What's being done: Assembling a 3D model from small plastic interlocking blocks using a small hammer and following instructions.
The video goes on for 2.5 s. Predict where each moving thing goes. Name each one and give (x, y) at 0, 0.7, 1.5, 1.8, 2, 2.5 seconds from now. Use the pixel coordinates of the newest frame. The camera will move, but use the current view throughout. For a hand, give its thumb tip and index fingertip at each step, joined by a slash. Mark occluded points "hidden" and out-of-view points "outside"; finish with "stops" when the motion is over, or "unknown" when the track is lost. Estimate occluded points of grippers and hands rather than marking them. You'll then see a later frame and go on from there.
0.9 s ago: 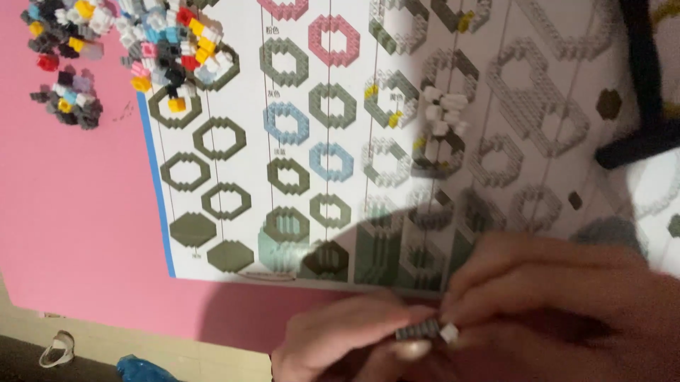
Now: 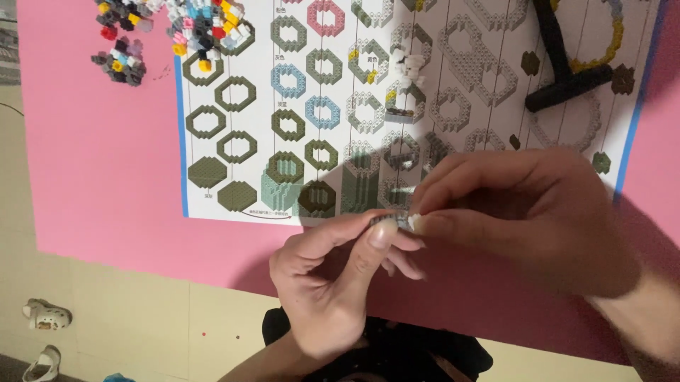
small gray and white block assembly: (401, 221) (402, 220) (405, 222) (394, 213) (393, 206) (401, 204)
left hand: (387, 230)/(393, 213) (390, 230)/(396, 216) (387, 229)/(398, 212) (381, 228)/(393, 210) (381, 231)/(390, 210) (382, 243)/(392, 211)
right hand: (424, 227)/(417, 219) (424, 219)/(414, 208) (417, 219)/(403, 203) (406, 208)/(403, 200) (405, 202)/(407, 196) (406, 200)/(405, 190)

